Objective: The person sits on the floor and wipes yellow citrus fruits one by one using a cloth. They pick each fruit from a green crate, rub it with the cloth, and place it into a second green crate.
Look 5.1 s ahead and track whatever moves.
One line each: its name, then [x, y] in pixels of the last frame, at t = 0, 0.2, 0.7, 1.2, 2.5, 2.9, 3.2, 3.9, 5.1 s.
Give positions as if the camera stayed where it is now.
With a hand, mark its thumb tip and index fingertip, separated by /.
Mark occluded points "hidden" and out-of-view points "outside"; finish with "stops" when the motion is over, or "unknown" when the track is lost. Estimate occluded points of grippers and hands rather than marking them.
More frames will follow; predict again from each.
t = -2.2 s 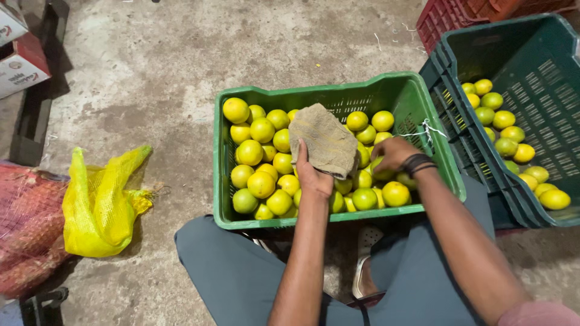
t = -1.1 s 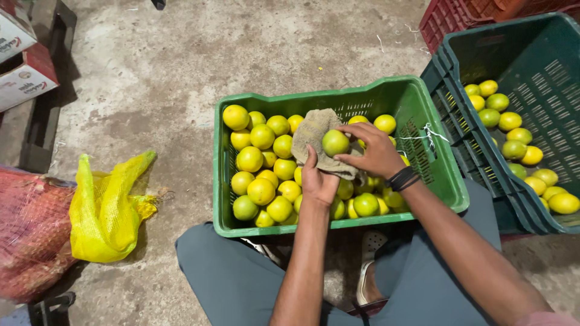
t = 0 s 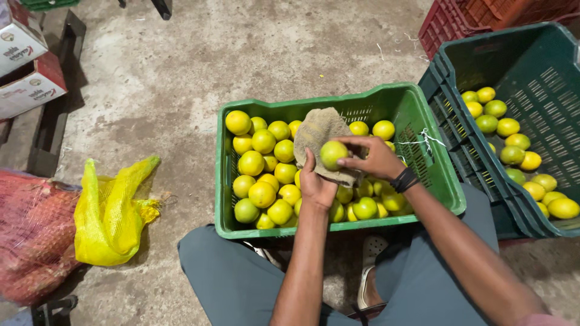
green-yellow citrus fruit: [333, 155] [332, 146] [328, 168] [324, 165] [328, 150] [330, 156] [341, 147] [340, 155] [334, 160]
right hand: [336, 166]/[331, 142] [339, 153]/[338, 128] [341, 158]/[338, 135] [330, 178]/[323, 150] [334, 158]/[336, 136] [336, 166]/[330, 144] [338, 161]/[341, 132] [340, 160]/[334, 137] [343, 174]/[335, 149]

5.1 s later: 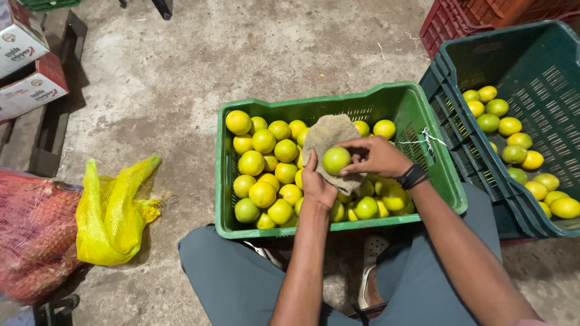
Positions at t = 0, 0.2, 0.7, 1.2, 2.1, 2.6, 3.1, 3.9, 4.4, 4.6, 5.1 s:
beige wiping cloth: [333, 147] [330, 152] [332, 155] [319, 147] [322, 150] [324, 153] [326, 153] [329, 152] [329, 152] [331, 156] [330, 157]
green-yellow citrus fruit: [336, 160] [342, 142] [345, 142] [334, 147] [332, 156] [336, 151] [340, 144] [342, 161] [336, 160] [344, 144] [342, 153]
right hand: [344, 175]/[336, 150] [346, 159]/[344, 124] [340, 158]/[339, 131] [336, 163]/[341, 134] [335, 175]/[326, 143] [332, 165]/[330, 136] [337, 161]/[339, 130] [341, 172]/[333, 147] [339, 178]/[332, 146] [337, 159]/[347, 127] [340, 169]/[341, 137]

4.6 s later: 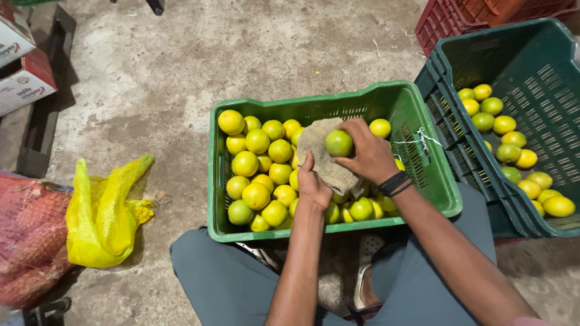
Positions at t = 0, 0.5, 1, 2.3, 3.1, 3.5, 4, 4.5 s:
beige wiping cloth: [326, 155] [325, 156] [328, 158] [322, 152] [319, 149] stops
yellow citrus fruit: hidden hidden hidden [366, 124] [326, 149] [330, 156] [327, 161] [329, 157]
right hand: [332, 158]/[341, 125] [335, 168]/[336, 136] [342, 155]/[349, 124] [358, 138]/[365, 115] [338, 154]/[337, 129] [335, 167]/[332, 139] [337, 171]/[329, 142] [333, 171]/[331, 146]

